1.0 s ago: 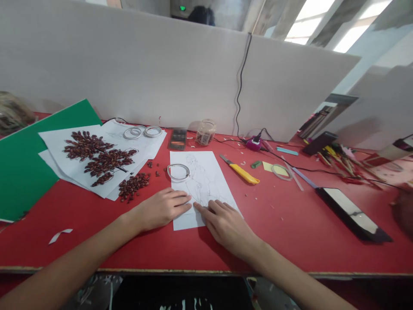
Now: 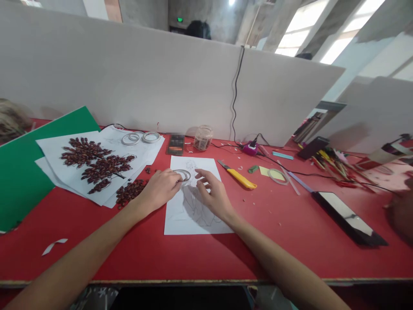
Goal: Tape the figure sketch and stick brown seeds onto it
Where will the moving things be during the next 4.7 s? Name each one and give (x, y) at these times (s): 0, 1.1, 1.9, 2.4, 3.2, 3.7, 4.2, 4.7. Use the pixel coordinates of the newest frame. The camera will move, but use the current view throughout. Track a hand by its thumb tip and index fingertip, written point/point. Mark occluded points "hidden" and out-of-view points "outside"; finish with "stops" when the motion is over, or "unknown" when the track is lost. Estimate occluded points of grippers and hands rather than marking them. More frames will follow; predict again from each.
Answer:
left hand: (181, 182)/(182, 185) (188, 186)/(189, 189) (189, 188)/(190, 193) (188, 189)/(191, 194) (190, 182)/(191, 184) (188, 179)/(189, 183) (177, 193)/(182, 192) (171, 209)/(180, 205)
right hand: (200, 181)/(196, 170) (197, 186)/(197, 184) (192, 188)/(192, 189) (195, 187)/(192, 189) (195, 193)/(190, 184) (198, 184)/(198, 182) (197, 196)/(200, 200) (191, 204)/(194, 210)

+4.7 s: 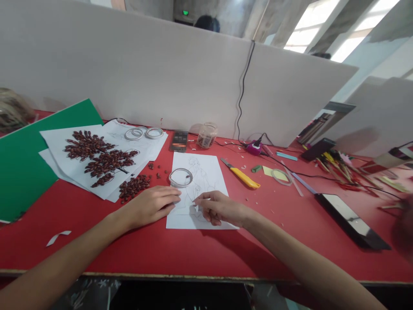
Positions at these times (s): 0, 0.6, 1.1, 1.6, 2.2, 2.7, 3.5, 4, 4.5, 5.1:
thin white tape roll: (181, 177) (181, 177) (181, 177) (181, 177) (181, 177) (191, 176) (186, 174) (188, 177) (187, 176) (177, 167)
left hand: (174, 205)/(182, 201) (174, 205)/(183, 202) (173, 208)/(186, 204) (174, 208)/(186, 204) (181, 194)/(189, 191) (190, 180)/(191, 182) (192, 181)/(194, 180) (191, 183)/(195, 186) (190, 184)/(193, 190) (184, 181)/(187, 172)
right hand: (194, 201)/(196, 208) (194, 201)/(196, 207) (195, 200)/(198, 208) (205, 198)/(200, 205) (207, 201)/(199, 202) (203, 182)/(200, 170) (198, 183)/(195, 180) (197, 184)/(198, 171) (196, 184)/(193, 185) (199, 189)/(195, 185)

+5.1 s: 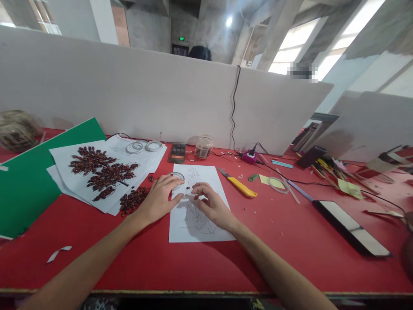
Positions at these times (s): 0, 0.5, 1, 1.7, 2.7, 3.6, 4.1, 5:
left hand: (182, 192)/(185, 183) (184, 190)/(184, 192) (187, 193)/(188, 195) (178, 214)/(184, 209) (177, 217)/(188, 214) (175, 216)/(187, 214) (175, 219)/(182, 218) (167, 222)/(173, 223)
right hand: (197, 199)/(192, 195) (194, 203)/(188, 186) (194, 194)/(196, 199) (194, 211)/(196, 217) (195, 212)/(197, 217) (199, 225)/(191, 214) (200, 224)/(192, 212) (211, 227)/(202, 221)

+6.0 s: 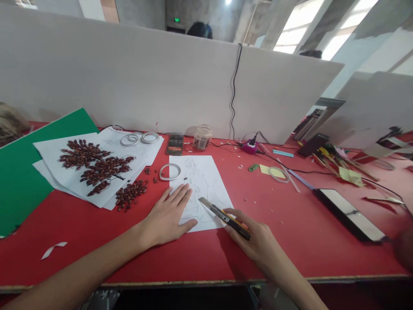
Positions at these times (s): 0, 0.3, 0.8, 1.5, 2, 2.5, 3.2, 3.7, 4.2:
yellow utility knife: (225, 218) (222, 228) (221, 228) (219, 230) (221, 229) (219, 230) (221, 229) (220, 229) (213, 230)
right hand: (227, 225)/(221, 214) (229, 232)/(221, 221) (228, 234)/(219, 224) (225, 234)/(217, 226) (227, 234)/(219, 225) (224, 234)/(216, 225) (226, 233)/(218, 225) (225, 234)/(215, 226) (227, 244)/(216, 227)

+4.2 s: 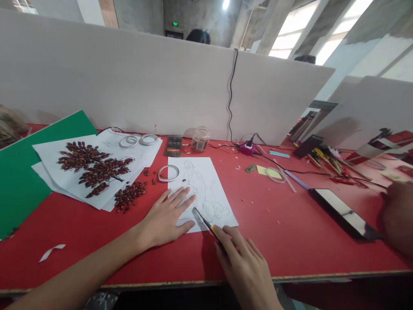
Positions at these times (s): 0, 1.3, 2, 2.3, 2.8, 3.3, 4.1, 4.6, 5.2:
white paper with figure sketch: (198, 191) (201, 195) (198, 200) stops
yellow utility knife: (212, 230) (209, 179) (205, 186) stops
right hand: (226, 244)/(215, 227) (213, 180)/(208, 174) (208, 188)/(205, 181) (212, 195)/(203, 185) (211, 196)/(202, 188) (206, 199)/(200, 194) (198, 217)/(188, 215) stops

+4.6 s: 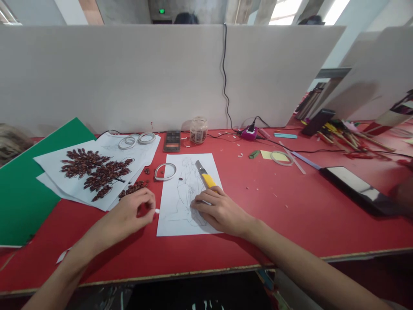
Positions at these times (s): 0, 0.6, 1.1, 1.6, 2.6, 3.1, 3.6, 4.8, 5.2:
yellow utility knife: (208, 179) (208, 178) (209, 179) (210, 182) (223, 196) (222, 217) (221, 220) (230, 196) (217, 172)
left hand: (155, 211)/(150, 216) (173, 211)/(177, 216) (182, 202)/(188, 206) (182, 201)/(186, 206) (192, 220)/(190, 187) (192, 219)/(190, 186) unknown
right hand: (202, 209)/(192, 210) (203, 209)/(192, 209) (200, 213)/(188, 209) (200, 212)/(187, 207) (238, 197)/(228, 189) (230, 223)/(219, 209) (229, 226)/(219, 214) (236, 201)/(225, 193) (223, 177)/(218, 172)

